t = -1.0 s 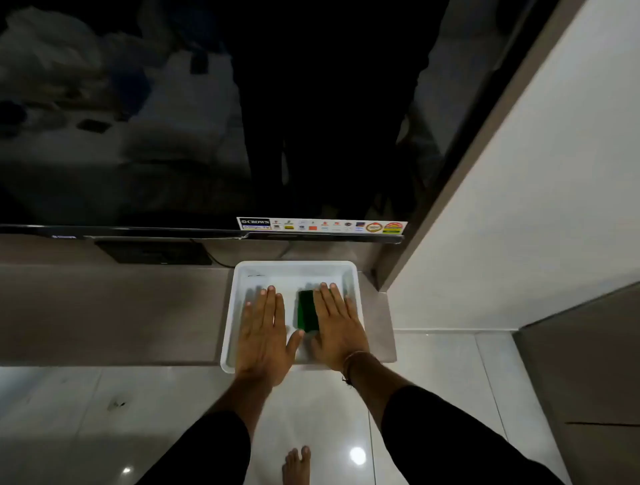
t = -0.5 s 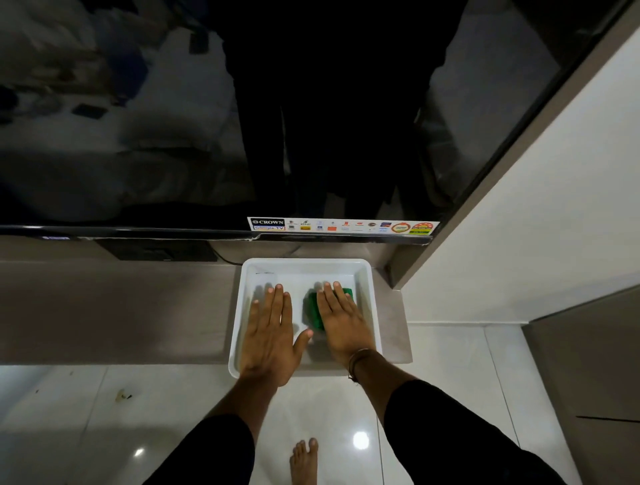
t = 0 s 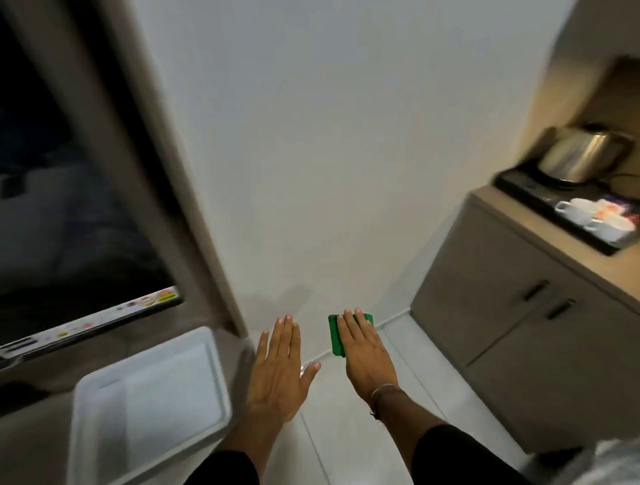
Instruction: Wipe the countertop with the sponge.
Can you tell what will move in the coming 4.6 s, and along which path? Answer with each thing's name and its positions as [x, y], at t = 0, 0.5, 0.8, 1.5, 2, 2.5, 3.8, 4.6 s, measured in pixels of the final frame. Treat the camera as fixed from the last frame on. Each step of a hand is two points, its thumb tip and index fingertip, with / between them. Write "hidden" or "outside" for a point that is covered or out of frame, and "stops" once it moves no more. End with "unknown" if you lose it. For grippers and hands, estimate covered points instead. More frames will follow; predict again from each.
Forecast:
green sponge: [350, 335] [611, 349] outside outside outside outside outside outside
left hand: [318, 361]/[294, 325] [576, 338]/[547, 298] outside/[638, 283] outside stops
right hand: [356, 347]/[345, 310] [621, 364]/[627, 322] outside outside outside outside outside outside

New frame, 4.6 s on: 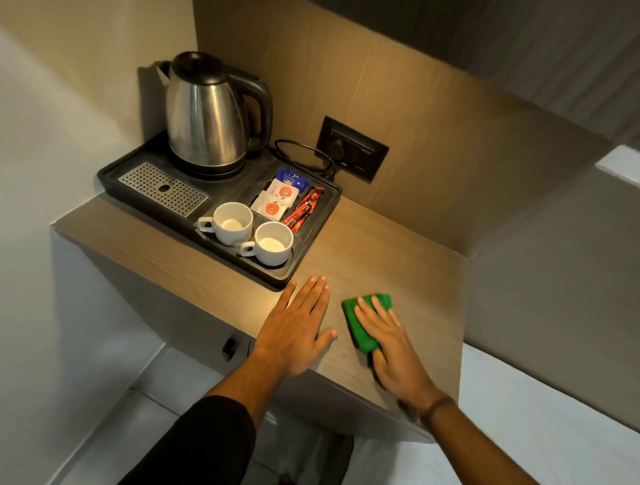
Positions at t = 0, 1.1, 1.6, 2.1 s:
green sponge: [368, 321] [435, 332] [373, 361] [368, 360]
left hand: [336, 327]/[326, 285] [335, 328]/[326, 285] [334, 328]/[325, 286] [288, 391]/[272, 336]
right hand: [377, 347]/[359, 307] [430, 348]/[428, 310] [377, 387]/[368, 343] [366, 387]/[357, 338]

